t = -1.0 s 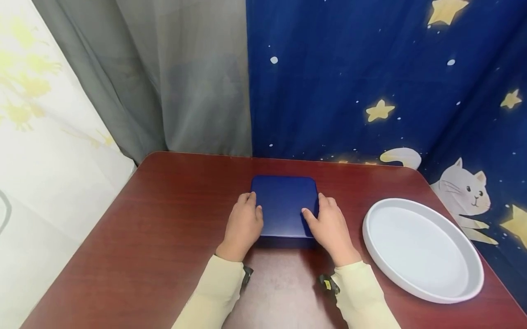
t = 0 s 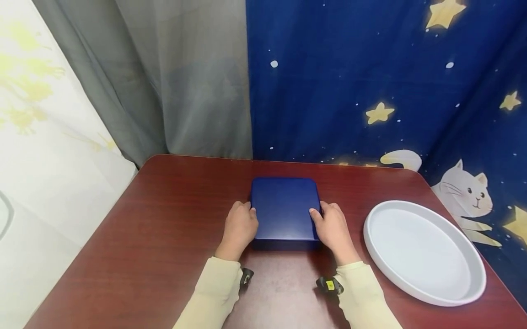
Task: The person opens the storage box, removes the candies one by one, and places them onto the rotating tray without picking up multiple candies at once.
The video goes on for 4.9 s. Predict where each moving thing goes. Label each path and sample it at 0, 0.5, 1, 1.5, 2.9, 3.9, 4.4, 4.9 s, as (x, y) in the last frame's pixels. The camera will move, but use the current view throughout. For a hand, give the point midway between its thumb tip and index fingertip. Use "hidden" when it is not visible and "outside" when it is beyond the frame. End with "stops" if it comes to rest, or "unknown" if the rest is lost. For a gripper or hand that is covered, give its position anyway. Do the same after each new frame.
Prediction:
dark blue square lid: (285, 208) (287, 204) (289, 201) (294, 191) (287, 199) (203, 227) (200, 240) (202, 244)
left hand: (247, 207) (246, 204) (244, 196) (243, 189) (241, 189) (164, 214) (163, 227) (169, 231)
right hand: (313, 205) (316, 202) (321, 197) (329, 192) (324, 193) (241, 225) (224, 250) (223, 255)

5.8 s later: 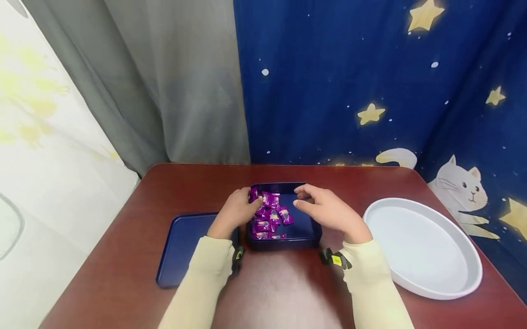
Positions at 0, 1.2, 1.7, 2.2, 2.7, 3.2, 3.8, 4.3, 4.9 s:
dark blue square storage box: (284, 218) (290, 230) (291, 240) stops
purple wrapped candy: (286, 217) (286, 217) (286, 217) (286, 217) (293, 235) (289, 227) (292, 219) (295, 217) (319, 204)
left hand: (250, 195) (254, 212) (261, 212) stops
right hand: (289, 198) (294, 210) (293, 221) (287, 234) (292, 237) (291, 232) (289, 221) (293, 219) (321, 205)

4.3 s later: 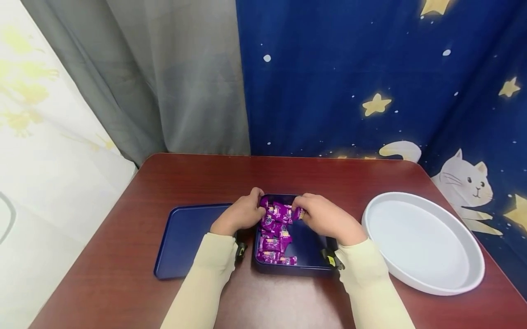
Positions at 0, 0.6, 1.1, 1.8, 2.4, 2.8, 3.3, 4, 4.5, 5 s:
white round rotating tray: (422, 242) (422, 242) (422, 242) (422, 242) (422, 242) (421, 242) (412, 240) (410, 239) (394, 236) (393, 236)
purple wrapped candy: (298, 213) (315, 199) (365, 195) (377, 210) (381, 222) (366, 225) stops
right hand: (294, 213) (323, 200) (368, 199) (384, 216) (380, 211) (364, 210) (347, 210) (345, 211) (331, 215) (314, 203)

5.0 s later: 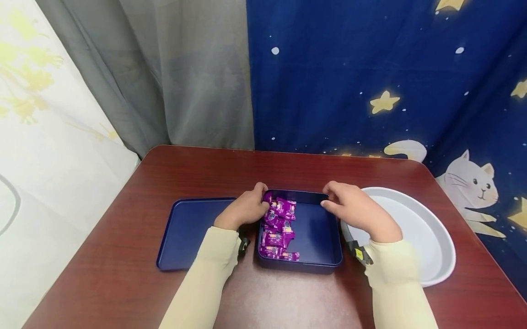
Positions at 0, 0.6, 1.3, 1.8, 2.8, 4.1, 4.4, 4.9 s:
purple wrapped candy: hidden (291, 211) (295, 218) (300, 223) (302, 212) (365, 201) (363, 209) (365, 209)
right hand: (319, 201) (292, 207) (290, 219) (299, 225) (296, 212) (361, 203) (362, 210) (362, 209)

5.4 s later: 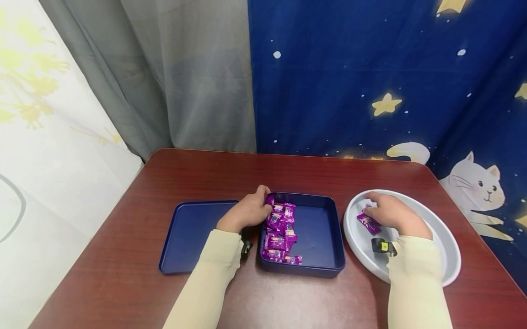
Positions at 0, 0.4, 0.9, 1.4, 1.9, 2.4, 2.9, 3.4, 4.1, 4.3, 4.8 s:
purple wrapped candy: (289, 212) (289, 212) (289, 212) (289, 212) (288, 212) (293, 214) (297, 215) (301, 217) (304, 221) (303, 220) (301, 216)
right hand: (359, 205) (349, 200) (314, 204) (289, 210) (283, 221) (287, 220) (297, 223) (295, 219) (299, 221) (300, 222) (295, 218)

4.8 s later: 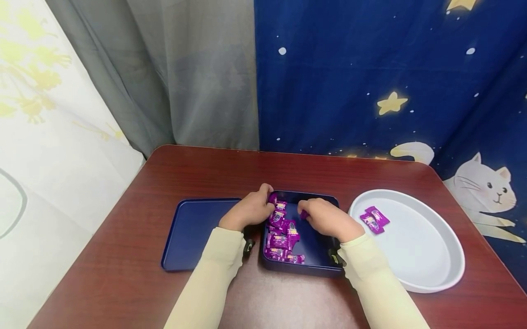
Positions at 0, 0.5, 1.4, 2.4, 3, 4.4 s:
purple wrapped candy: (304, 215) (306, 212) (325, 204) (374, 210) (373, 212) hidden
right hand: (298, 218) (301, 212) (323, 202) (373, 211) (372, 212) (339, 197)

